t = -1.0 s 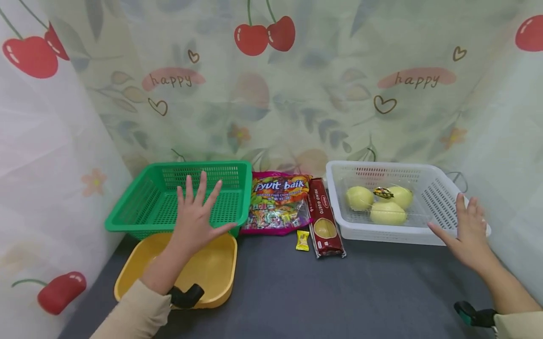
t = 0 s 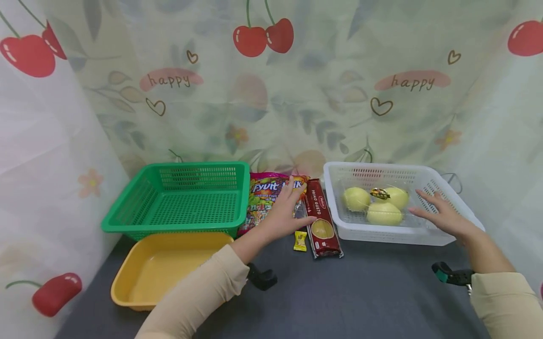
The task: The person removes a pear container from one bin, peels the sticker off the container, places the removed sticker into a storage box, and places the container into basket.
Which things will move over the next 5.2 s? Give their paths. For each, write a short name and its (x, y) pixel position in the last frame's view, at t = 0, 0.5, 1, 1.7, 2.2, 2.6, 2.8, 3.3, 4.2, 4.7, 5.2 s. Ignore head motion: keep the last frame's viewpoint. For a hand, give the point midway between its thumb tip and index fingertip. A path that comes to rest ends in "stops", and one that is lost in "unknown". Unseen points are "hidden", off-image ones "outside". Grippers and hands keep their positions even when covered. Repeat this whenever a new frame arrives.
black and gold sticker: (380, 194) (380, 194) (380, 194) (377, 193) (377, 192) (374, 189) stops
left hand: (310, 200) (325, 195) (334, 193) (337, 203) stops
right hand: (409, 196) (401, 200) (401, 206) (401, 206) (400, 205) (395, 204) (394, 205) (395, 203) (403, 196) stops

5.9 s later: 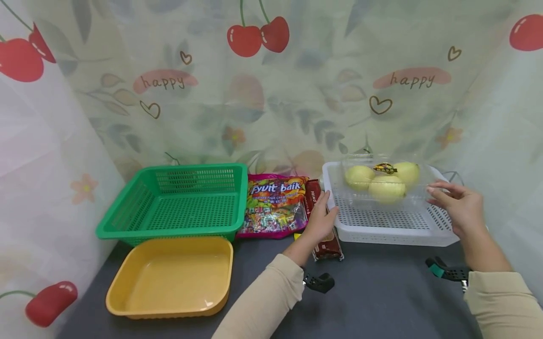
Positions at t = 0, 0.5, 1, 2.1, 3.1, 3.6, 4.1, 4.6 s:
clear plastic container of pears: (383, 181) (374, 176) (349, 182) (316, 223) (304, 268) (301, 284) (300, 288) (300, 289)
black and gold sticker: (385, 169) (374, 164) (349, 170) (315, 208) (304, 253) (301, 270) (299, 277) (298, 276)
left hand: (331, 197) (324, 179) (310, 175) (273, 214) (262, 259) (261, 278) (259, 286) (261, 287)
right hand: (423, 186) (415, 183) (391, 188) (363, 213) (344, 252) (340, 270) (336, 277) (334, 280)

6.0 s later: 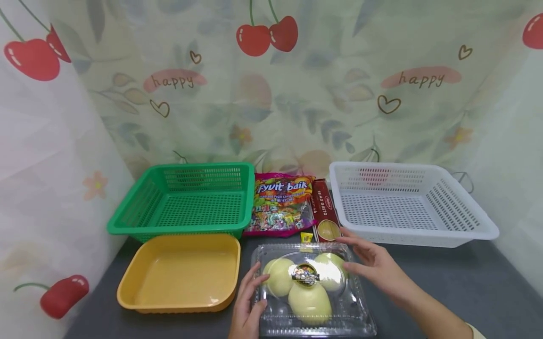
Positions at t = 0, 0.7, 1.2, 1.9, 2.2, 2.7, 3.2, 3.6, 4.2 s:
right hand: (335, 247) (318, 235) (305, 234) (294, 245) (294, 250) (295, 257) (298, 260) stops

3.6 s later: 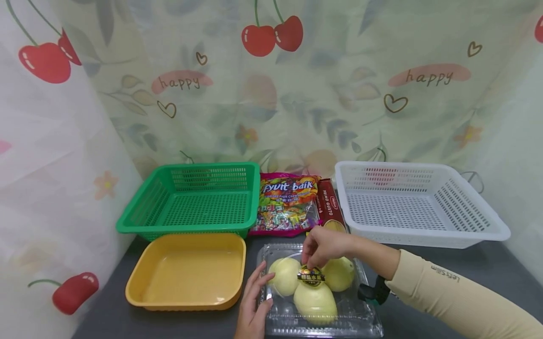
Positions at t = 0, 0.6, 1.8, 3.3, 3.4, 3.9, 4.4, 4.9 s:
black and gold sticker: (311, 276) (311, 275) (312, 256) (292, 248) (291, 246) (285, 243) (277, 243) (263, 239)
left hand: (275, 281) (274, 281) (275, 282) (226, 251) (217, 248) (152, 237) (134, 246) (139, 251)
right hand: (306, 263) (306, 262) (307, 242) (291, 233) (291, 232) (286, 229) (279, 229) (267, 227)

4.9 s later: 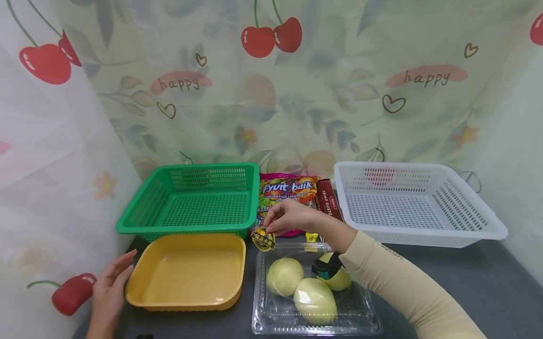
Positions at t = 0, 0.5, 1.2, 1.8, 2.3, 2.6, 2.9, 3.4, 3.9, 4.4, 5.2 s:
black and gold sticker: (263, 239) (249, 238) (224, 237) (208, 236) (191, 242) (187, 245) (186, 248) (183, 251) (199, 255) (229, 262) (229, 262)
right hand: (267, 227) (254, 226) (229, 225) (214, 224) (199, 229) (195, 232) (193, 231) (190, 235) (189, 237) (193, 233) (222, 221)

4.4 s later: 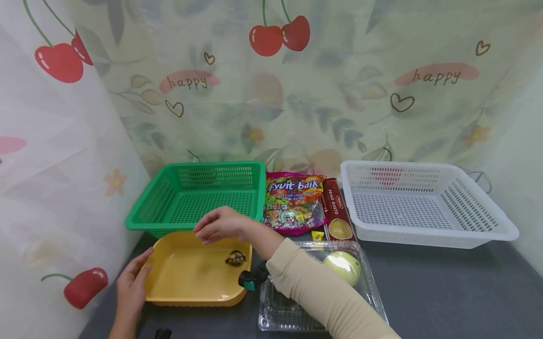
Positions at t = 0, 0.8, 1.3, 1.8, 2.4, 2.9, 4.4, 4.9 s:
left hand: (155, 250) (149, 247) (152, 242) (165, 245) (195, 253) (213, 264) (270, 291) (284, 304)
right hand: (200, 230) (230, 219) (248, 211) (280, 219) (335, 253) (363, 276) (359, 292) (351, 300)

